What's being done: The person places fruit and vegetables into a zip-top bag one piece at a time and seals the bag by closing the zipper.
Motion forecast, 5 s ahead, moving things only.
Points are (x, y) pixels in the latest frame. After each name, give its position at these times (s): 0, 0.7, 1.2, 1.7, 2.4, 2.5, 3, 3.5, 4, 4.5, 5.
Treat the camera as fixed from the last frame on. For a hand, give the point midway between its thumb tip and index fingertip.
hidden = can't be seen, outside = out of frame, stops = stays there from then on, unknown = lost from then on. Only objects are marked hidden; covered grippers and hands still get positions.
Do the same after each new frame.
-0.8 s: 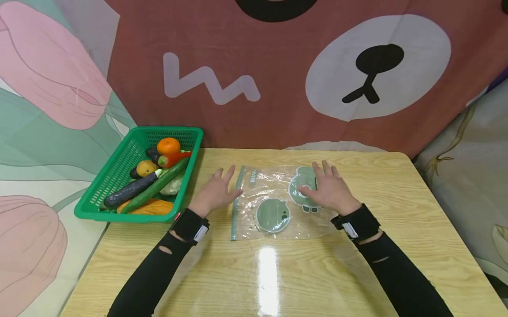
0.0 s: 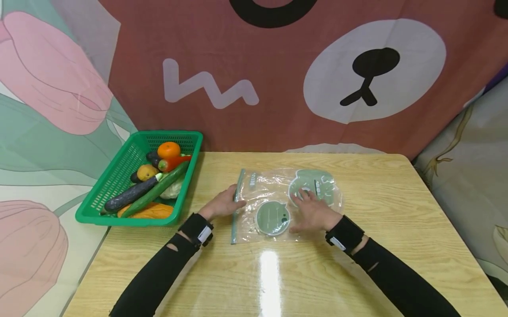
clear zip-top bag with green print: (285, 205) (291, 207) (299, 203) (298, 201) (298, 197) (297, 195) (291, 199) (285, 189) (293, 183) (292, 187) (292, 187)
left hand: (245, 192) (247, 192) (254, 194) (257, 193) (253, 185) (251, 182) (256, 180) (260, 188) (254, 186) (259, 187) (250, 185)
right hand: (292, 212) (284, 213) (259, 210) (263, 207) (272, 192) (275, 189) (286, 186) (295, 172) (311, 160) (308, 180) (320, 187)

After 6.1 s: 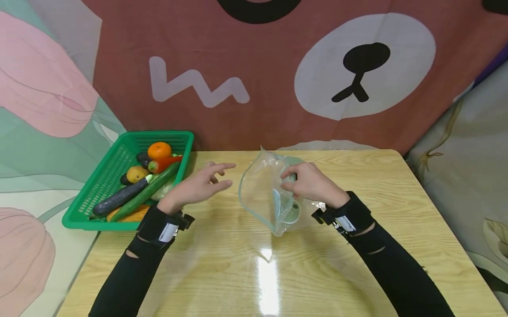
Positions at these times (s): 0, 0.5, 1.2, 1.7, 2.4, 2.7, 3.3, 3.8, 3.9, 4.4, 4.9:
green cucumber: (146, 192) (146, 192) (159, 182) (165, 177) (173, 152) (196, 147) (228, 158) (259, 174) (259, 177) (266, 192) (288, 206)
left hand: (235, 175) (175, 176) (161, 179) (164, 180) (176, 149) (201, 147) (244, 160) (265, 177) (264, 181) (266, 186) (256, 173)

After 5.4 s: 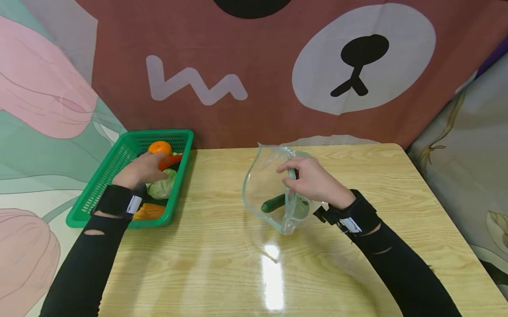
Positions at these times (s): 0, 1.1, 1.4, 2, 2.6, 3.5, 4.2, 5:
red chili pepper: (168, 161) (167, 162) (168, 160) (161, 149) (148, 132) (244, 170) (269, 179) (273, 190)
left hand: (171, 167) (167, 164) (165, 161) (154, 149) (145, 123) (240, 166) (270, 179) (272, 189)
right hand: (281, 177) (282, 179) (283, 179) (283, 179) (281, 179) (282, 178) (281, 177) (285, 159)

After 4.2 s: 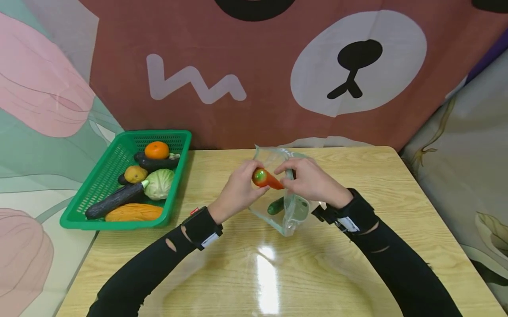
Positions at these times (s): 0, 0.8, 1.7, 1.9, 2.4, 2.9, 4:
red chili pepper: (268, 180) (272, 190) (283, 202) stops
dark eggplant with green tip: (116, 200) (116, 200) hidden hidden (132, 194) (136, 191) (179, 153)
left hand: (268, 180) (270, 189) (171, 163) (160, 171) (135, 193) (133, 196) (185, 153)
right hand: (280, 178) (283, 160) (281, 165) (281, 165) (285, 165) stops

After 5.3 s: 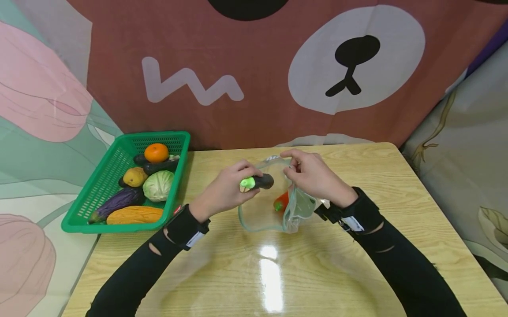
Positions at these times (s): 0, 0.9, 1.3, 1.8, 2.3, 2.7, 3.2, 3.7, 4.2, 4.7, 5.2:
dark eggplant with green tip: (259, 182) (271, 189) (273, 203) stops
dark eggplant with green tip: (160, 166) (160, 166) (160, 166) (160, 166) (160, 166) (160, 166) (163, 168) (165, 168) (163, 164) (162, 143) (198, 149)
left hand: (263, 186) (271, 190) (269, 188) (208, 159) (165, 159) (160, 161) (162, 168) (162, 166) (157, 157) (153, 140) (187, 138)

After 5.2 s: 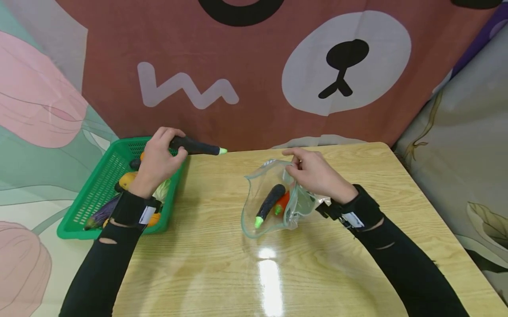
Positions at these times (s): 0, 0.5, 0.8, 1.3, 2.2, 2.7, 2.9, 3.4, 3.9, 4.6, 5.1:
dark eggplant with green tip: (196, 147) (208, 151) (227, 163) (257, 185) (274, 192) hidden hidden hidden hidden hidden hidden
left hand: (183, 141) (197, 145) (214, 158) (251, 193) (268, 201) (242, 172) (223, 164) (172, 173) (166, 185) stops

